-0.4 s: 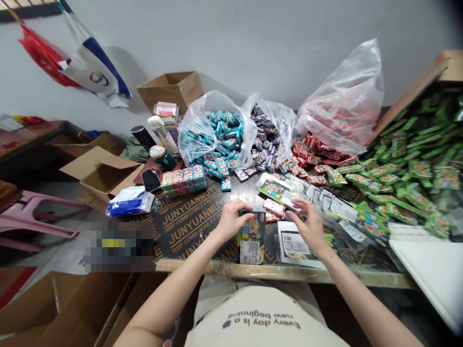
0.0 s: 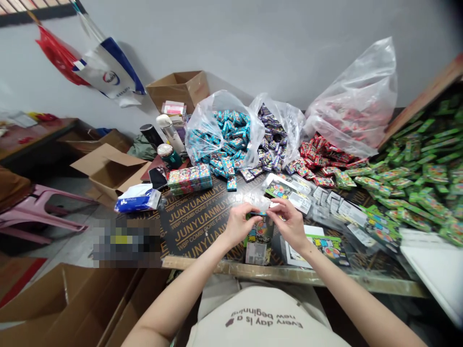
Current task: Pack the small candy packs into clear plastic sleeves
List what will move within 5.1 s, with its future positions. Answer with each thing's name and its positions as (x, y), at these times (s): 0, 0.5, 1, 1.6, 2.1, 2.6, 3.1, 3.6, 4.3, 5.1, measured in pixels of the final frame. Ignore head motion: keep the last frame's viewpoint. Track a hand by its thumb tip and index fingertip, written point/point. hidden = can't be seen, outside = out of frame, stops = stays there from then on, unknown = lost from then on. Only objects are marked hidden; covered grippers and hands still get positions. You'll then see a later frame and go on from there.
clear sleeve with printed card: (258, 239) (256, 239) (256, 241) (255, 238) (217, 216) (190, 171) stops
clear sleeve with printed card: (288, 196) (288, 196) (288, 196) (288, 196) (288, 196) (288, 196) (285, 195) (284, 189) (286, 195) (255, 222)
left hand: (262, 218)/(261, 215) (259, 218)/(260, 219) (255, 220)/(255, 218) (259, 239)/(258, 228) (218, 229)/(225, 206) (191, 179)/(195, 163) (240, 213)/(240, 198) (262, 224)/(263, 211) (260, 226)/(260, 214) (261, 210)/(269, 203)
right hand: (270, 211)/(272, 201) (275, 208)/(271, 199) (255, 213)/(261, 216) (267, 202)/(267, 197) (280, 211)/(279, 205) (302, 220)/(300, 217) (297, 209)/(292, 190) (290, 203)/(292, 193) (291, 204)/(294, 200) (268, 218)/(266, 202)

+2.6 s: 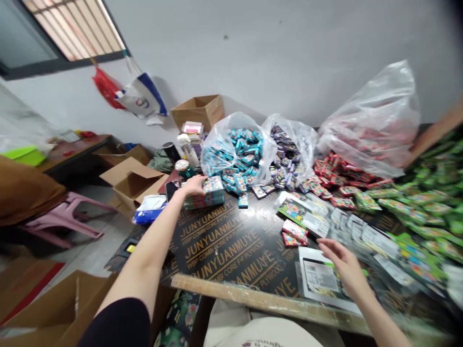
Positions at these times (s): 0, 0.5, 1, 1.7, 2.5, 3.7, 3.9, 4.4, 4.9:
clear sleeve with printed card: (303, 217) (299, 214) (299, 209) (300, 214) (269, 244) (273, 252) (279, 247) (291, 255) (282, 261)
left hand: (204, 194)/(209, 178) (252, 232)/(252, 216) (276, 246)/(277, 231) (273, 248)/(274, 235) (275, 232)/(283, 224) (270, 228)/(270, 234) (273, 234)/(272, 230) (277, 230)/(278, 229) (279, 232)/(281, 229)
right hand: (320, 244)/(317, 241) (313, 231)/(307, 209) (305, 224)/(307, 213) (307, 224)/(309, 221) (283, 241)/(281, 223) (278, 239)/(273, 233) (283, 256)/(276, 249) (306, 226)/(292, 224) (296, 235)/(292, 230)

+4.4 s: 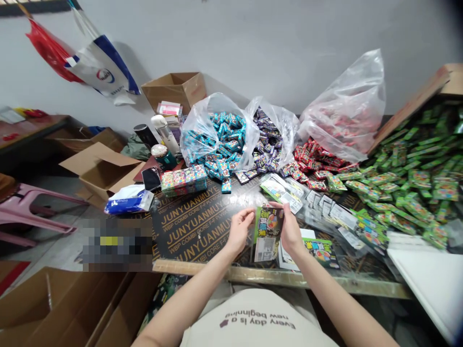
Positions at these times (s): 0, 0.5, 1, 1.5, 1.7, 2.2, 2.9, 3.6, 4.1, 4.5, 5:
clear sleeve with printed card: (268, 234) (259, 240) (258, 243) (253, 240) (236, 230) (221, 233) (214, 230) (216, 226) (219, 227) (216, 227) (222, 231)
blue candy pack: (226, 186) (226, 186) (226, 186) (226, 186) (226, 186) (223, 191) (249, 222) (249, 236) (246, 223) hidden hidden
left hand: (255, 213)/(257, 212) (256, 215)/(259, 212) (257, 217)/(258, 216) (246, 220)/(248, 221) (214, 210)/(213, 211) (228, 240)/(226, 221) (245, 230)/(242, 214) (235, 241)/(236, 208) (238, 241)/(235, 206) (234, 236)/(230, 206) (243, 242)/(240, 216)
right hand: (282, 207)/(270, 206) (273, 216)/(270, 212) (270, 217)/(266, 215) (266, 237)/(269, 216) (250, 221)/(249, 207) (227, 198)/(223, 179) (254, 234)/(251, 207) (255, 248)/(248, 218) (250, 238)/(251, 209) (257, 210)/(260, 191) (242, 193)/(245, 179)

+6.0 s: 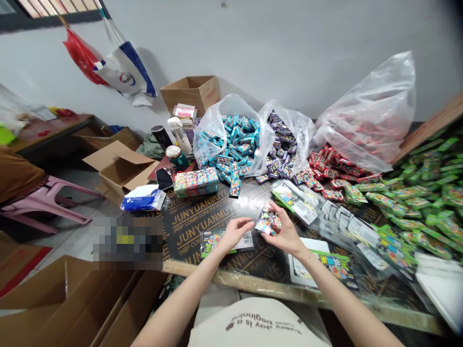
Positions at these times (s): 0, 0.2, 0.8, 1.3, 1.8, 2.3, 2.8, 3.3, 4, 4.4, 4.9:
clear sleeve with printed card: (227, 242) (228, 241) (237, 240) (233, 239) (229, 240) (229, 240) (233, 240) (242, 231) (244, 236) (242, 241) (241, 240)
purple candy pack: (266, 223) (271, 228) (266, 240) hidden hidden hidden hidden hidden hidden hidden hidden
red candy pack: (276, 220) (276, 220) (276, 220) (278, 223) (267, 239) (265, 241) (271, 235) (283, 225) hidden hidden hidden
green candy pack: hidden hidden hidden hidden hidden hidden hidden hidden (358, 188) (282, 236) (280, 235)
left hand: (254, 226)/(254, 223) (250, 254)/(249, 221) (255, 260)/(252, 216) (254, 249)/(249, 215) (265, 226)/(264, 234) (269, 234)/(271, 235) (248, 253)/(249, 217) (255, 243)/(252, 209) (258, 245)/(260, 220) (281, 232)/(278, 237) (258, 253)/(256, 221)
right hand: (267, 233)/(270, 204) (273, 237)/(272, 208) (268, 253)/(266, 218) (277, 228)/(280, 209) (268, 251)/(271, 217) (264, 252)/(261, 219) (268, 248)/(269, 217) (269, 240)/(276, 211) (350, 193)/(364, 183) (293, 240)/(287, 212) (279, 248)/(279, 219)

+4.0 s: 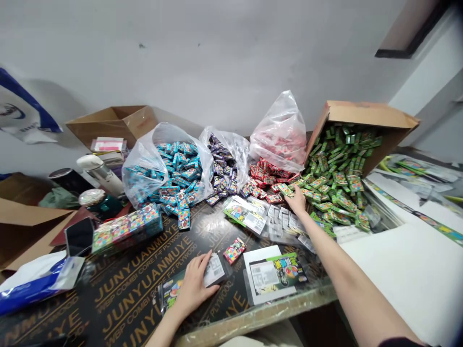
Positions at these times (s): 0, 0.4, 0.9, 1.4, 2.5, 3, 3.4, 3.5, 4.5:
clear sleeve with printed card: (193, 282) (187, 292) (188, 290) (192, 293) (215, 287) (214, 294) (213, 295) (214, 295) (212, 282)
green candy pack: (287, 191) (228, 267) (230, 263) (227, 280) hidden hidden hidden hidden hidden
left hand: (214, 283)/(212, 252) (227, 262)/(227, 268) (213, 296)/(207, 255) (209, 306)/(207, 254) (206, 255)/(211, 250) (207, 255)/(210, 250) (211, 255)/(211, 252) (212, 257)/(211, 256) (238, 251)/(234, 236)
right hand: (283, 197)/(290, 186) (238, 267)/(228, 238) (232, 278)/(226, 246) (234, 302)/(219, 258) (226, 238)/(229, 229) (225, 249)/(225, 238) (225, 250)/(223, 248) (224, 252)/(223, 251) (271, 248)/(268, 247)

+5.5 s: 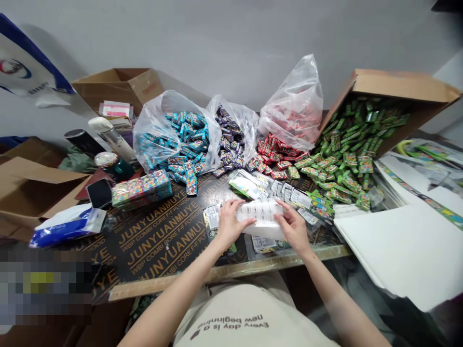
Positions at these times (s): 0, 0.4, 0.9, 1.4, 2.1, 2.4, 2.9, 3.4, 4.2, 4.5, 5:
clear sleeve with printed card: (219, 229) (219, 229) (219, 229) (219, 229) (219, 229) (219, 229) (219, 229) (219, 229) (224, 239) stops
white sticker sheet: (262, 219) (255, 213) (257, 226) (254, 236) (253, 239) (234, 220) (228, 214) (267, 226) (252, 231) stops
clear sleeve with printed card: (273, 241) (273, 241) (273, 241) (272, 240) (270, 239) (270, 239) (276, 229) (282, 219) (276, 214) stops
left hand: (254, 220)/(246, 203) (251, 217)/(242, 202) (247, 213)/(244, 216) (246, 223)/(241, 227) (242, 225)/(238, 228) (222, 216)/(218, 217) (219, 210)/(216, 212) (258, 217)/(261, 212) (223, 214)/(224, 210) (221, 216)/(223, 213) (225, 211)/(221, 208)
right hand: (277, 216)/(276, 202) (271, 222)/(269, 209) (272, 214)/(271, 218) (269, 219)/(265, 217) (272, 221)/(266, 212) (276, 244)/(269, 211) unknown

